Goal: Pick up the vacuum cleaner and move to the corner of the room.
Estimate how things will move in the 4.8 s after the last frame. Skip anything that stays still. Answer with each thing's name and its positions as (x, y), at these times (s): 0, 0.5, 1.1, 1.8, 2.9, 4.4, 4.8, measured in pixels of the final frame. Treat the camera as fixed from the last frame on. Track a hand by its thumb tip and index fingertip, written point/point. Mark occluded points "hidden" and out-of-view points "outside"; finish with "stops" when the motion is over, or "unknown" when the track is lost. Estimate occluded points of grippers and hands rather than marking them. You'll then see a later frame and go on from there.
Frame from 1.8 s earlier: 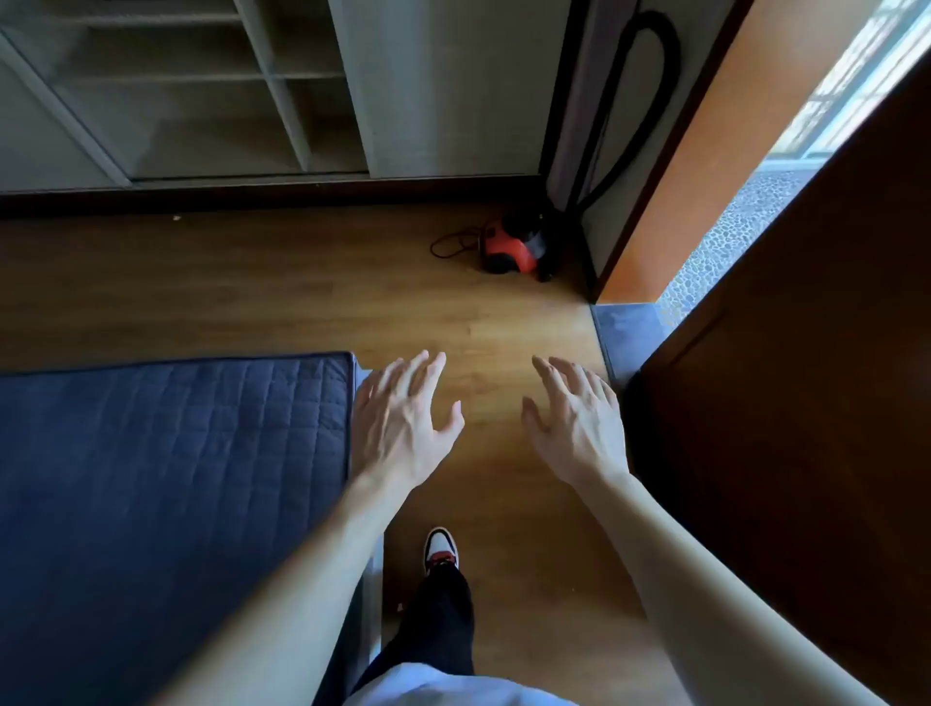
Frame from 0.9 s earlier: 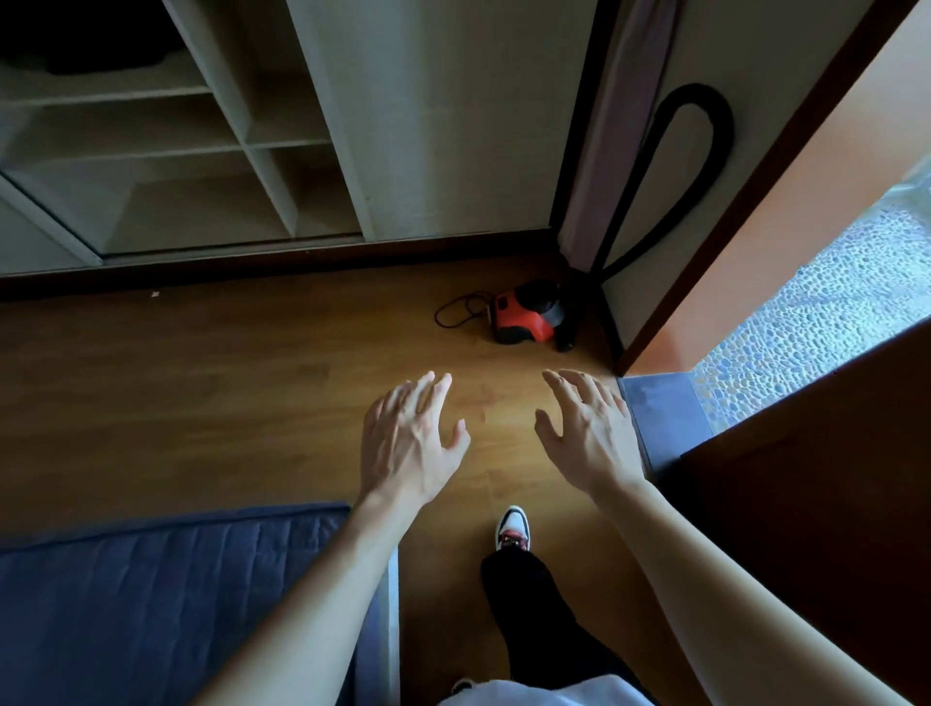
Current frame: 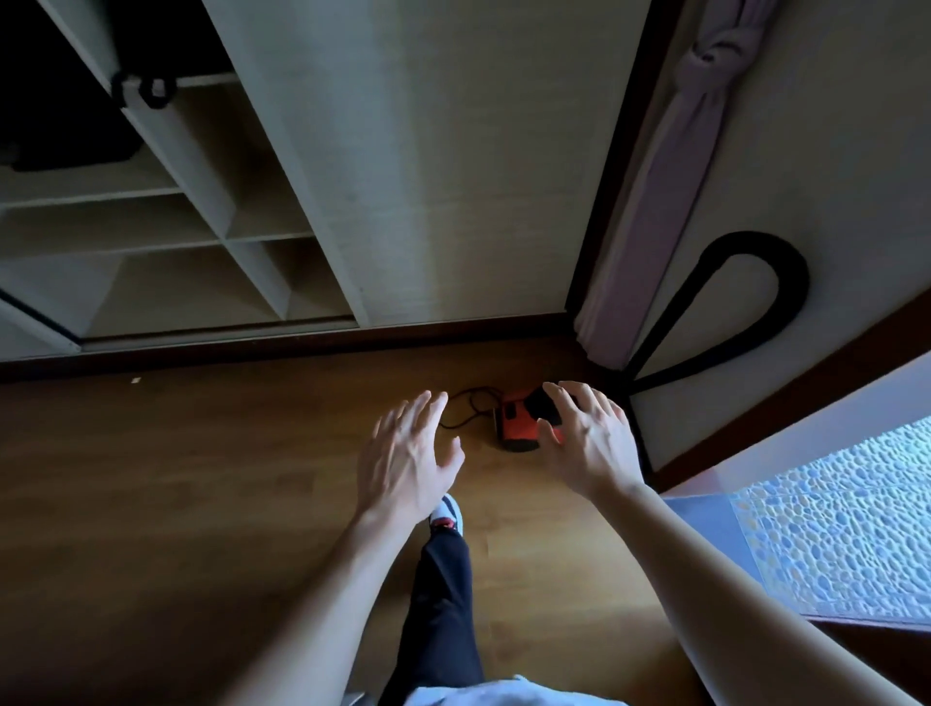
red and black vacuum cleaner: (524, 419) (524, 419) (524, 419) (524, 419) (524, 419) (538, 399) (534, 340)
black vacuum wand with hose and nozzle: (672, 313) (672, 313) (672, 313) (672, 313) (672, 313) (628, 339) (646, 243)
left hand: (453, 440)/(439, 402) (457, 268)/(455, 248) (528, 273)/(533, 254) (574, 322)/(575, 299) (570, 404)/(568, 388) (564, 373)/(557, 374) (571, 291)/(558, 298)
right hand: (544, 424)/(552, 396) (515, 258)/(530, 245) (599, 282)/(623, 279) (655, 361)/(676, 351) (610, 381)/(628, 377) (600, 349)/(604, 363) (614, 258)/(620, 271)

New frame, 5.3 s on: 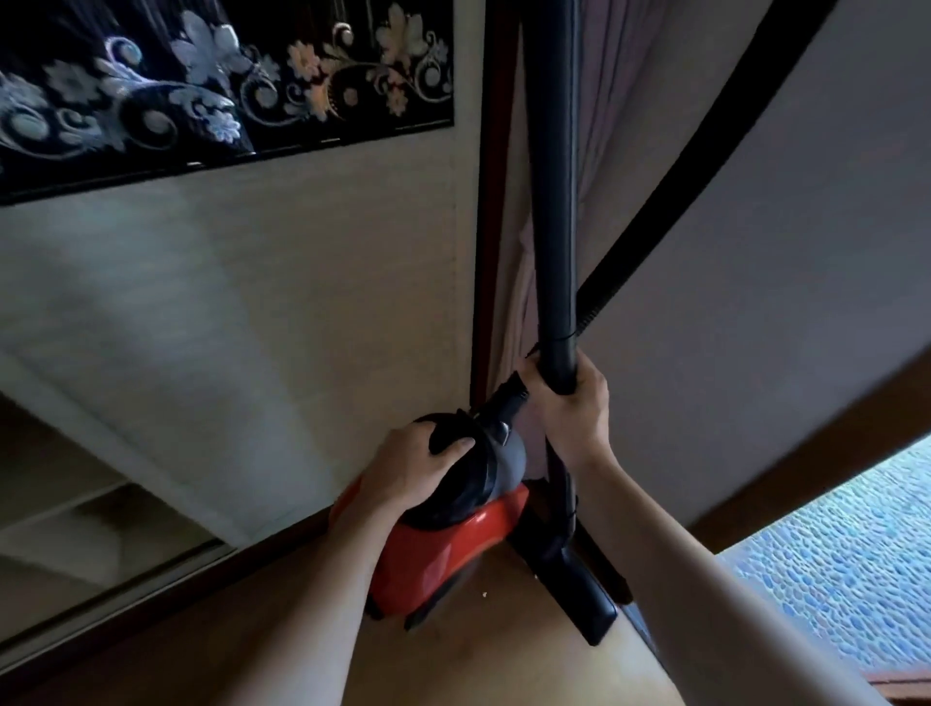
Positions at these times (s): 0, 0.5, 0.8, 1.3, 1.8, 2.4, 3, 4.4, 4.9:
red and black vacuum cleaner: (441, 517) (344, 558) (285, 602) outside outside hidden hidden hidden hidden
black vacuum wand with hose and nozzle: (557, 328) (432, 312) (300, 338) outside outside hidden hidden hidden hidden
left hand: (470, 436)/(453, 439) (357, 455)/(341, 468) (266, 495)/(252, 519) outside unknown
right hand: (521, 364)/(537, 377) (399, 372)/(420, 386) (286, 399)/(302, 397) outside unknown

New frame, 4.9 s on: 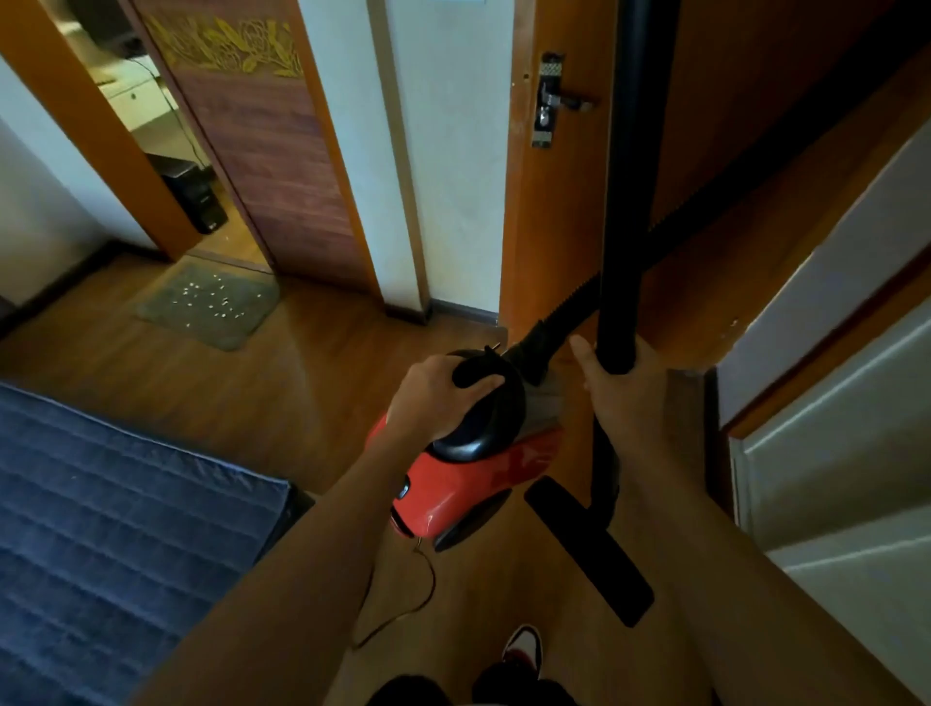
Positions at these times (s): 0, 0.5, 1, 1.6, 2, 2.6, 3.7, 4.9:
red and black vacuum cleaner: (468, 451) (421, 340) (310, 242) (240, 203) (194, 163) (117, 171) outside outside
black vacuum wand with hose and nozzle: (618, 313) (512, 202) (358, 129) (258, 106) (190, 80) (99, 99) outside outside
left hand: (496, 375)/(479, 374) (426, 270)/(415, 281) (314, 193)/(305, 209) (223, 159)/(220, 174) (171, 130)/(171, 143) (89, 149)/(89, 161) outside outside
right hand: (573, 339)/(589, 361) (484, 225)/(505, 253) (344, 155)/(359, 162) (246, 122)/(270, 138) (183, 98)/(193, 98) (105, 124)/(114, 118) outside outside

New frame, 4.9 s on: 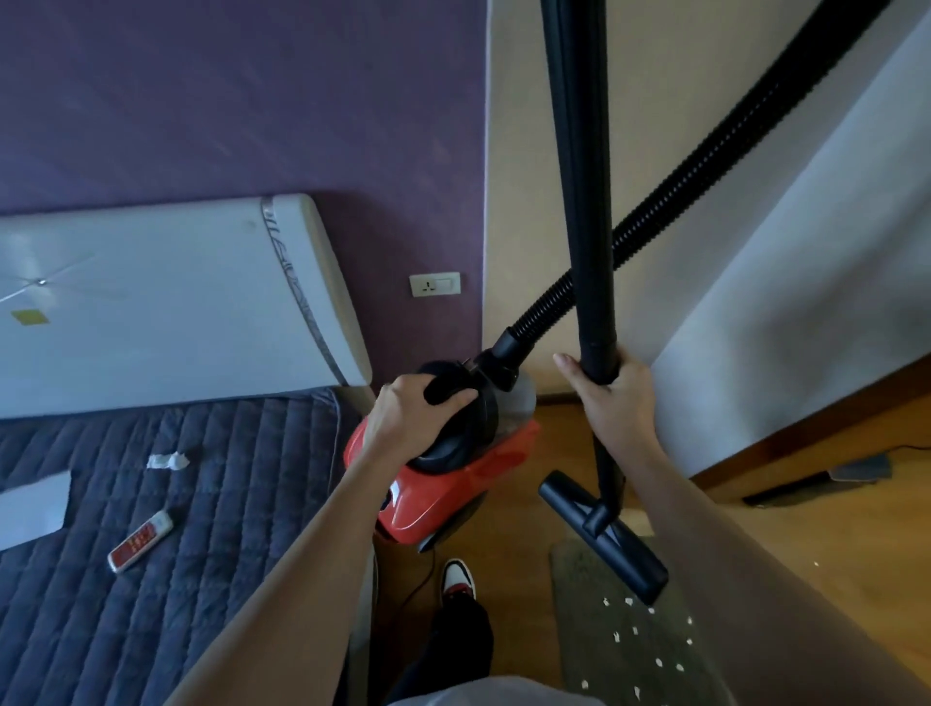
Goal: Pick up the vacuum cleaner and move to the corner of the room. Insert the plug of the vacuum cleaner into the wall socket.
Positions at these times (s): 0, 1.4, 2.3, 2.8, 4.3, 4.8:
red and black vacuum cleaner: (444, 459) (515, 405) (530, 437) (537, 442) (534, 435) (534, 435)
black vacuum wand with hose and nozzle: (596, 320) (622, 311) (607, 383) (616, 387) (629, 382) (629, 382)
black power plug with cord: hidden (532, 354) (546, 408) (553, 413) (565, 413) (566, 405)
left hand: (471, 387)/(452, 402) (537, 364)/(526, 371) (548, 416)/(541, 415) (554, 421)/(545, 424) (572, 417)/(564, 410) (568, 407)/(563, 404)
right hand: (557, 359)/(579, 375) (601, 332)/(609, 338) (592, 384)/(597, 387) (601, 388)/(605, 395) (616, 402)/(635, 400) (574, 421)/(587, 407)

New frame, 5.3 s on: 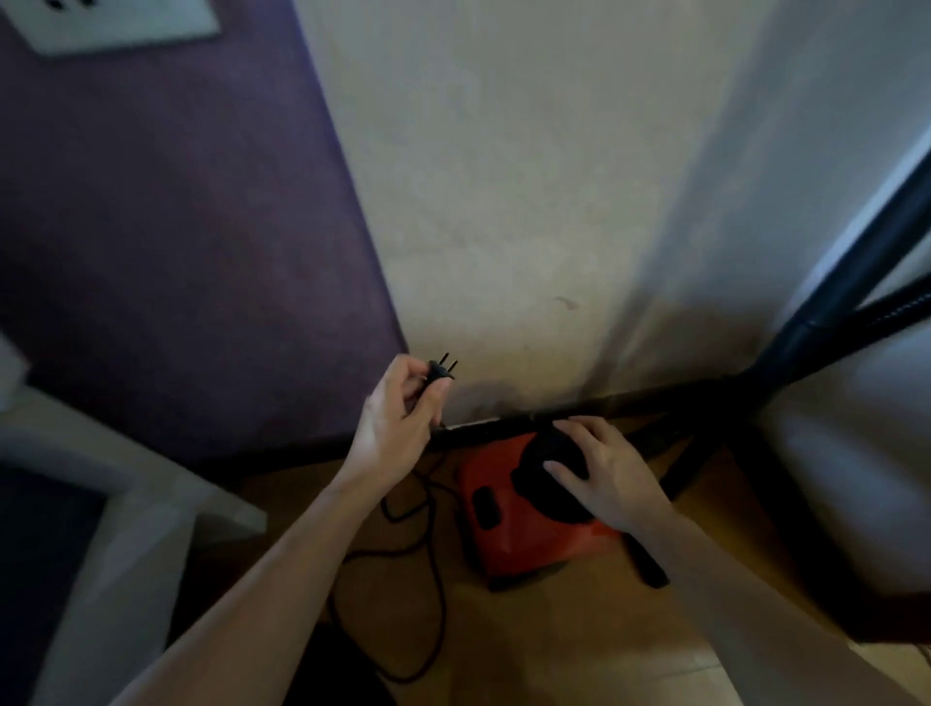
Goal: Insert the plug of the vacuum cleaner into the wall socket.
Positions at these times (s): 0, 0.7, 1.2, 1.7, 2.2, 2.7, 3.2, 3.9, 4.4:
black power plug with cord: (435, 377) (86, 110) (11, 33) (45, 24) (67, 20) outside (76, 2) (60, 4) (67, 6)
left hand: (443, 383)/(438, 387) (96, 108)/(85, 125) outside/(5, 15) (42, 14)/(41, 44) (68, 17)/(50, 56) outside/(33, 21) outside/(51, 27) outside/(50, 30) outside
right hand: (545, 460)/(554, 417) (204, 18)/outside outside (192, 6)/outside outside outside outside outside outside

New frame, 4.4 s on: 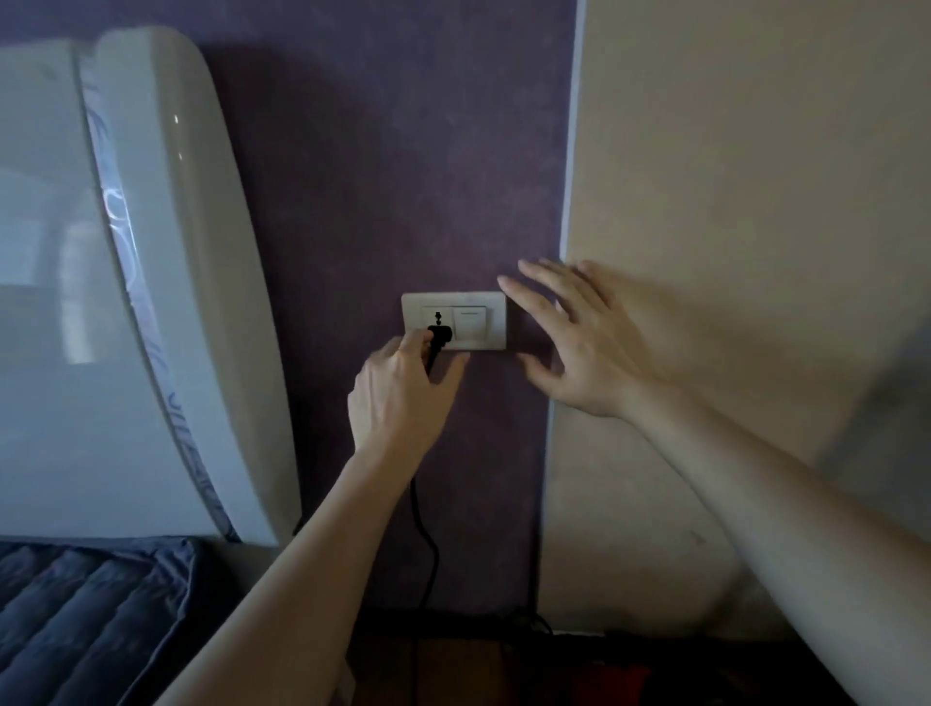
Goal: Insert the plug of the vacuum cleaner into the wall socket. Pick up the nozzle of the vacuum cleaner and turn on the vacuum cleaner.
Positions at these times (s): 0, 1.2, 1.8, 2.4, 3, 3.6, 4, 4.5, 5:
left hand: (465, 351)/(433, 338) (886, 570)/(863, 523) outside outside outside outside outside unknown
right hand: (524, 352)/(511, 274) outside outside outside outside outside outside unknown

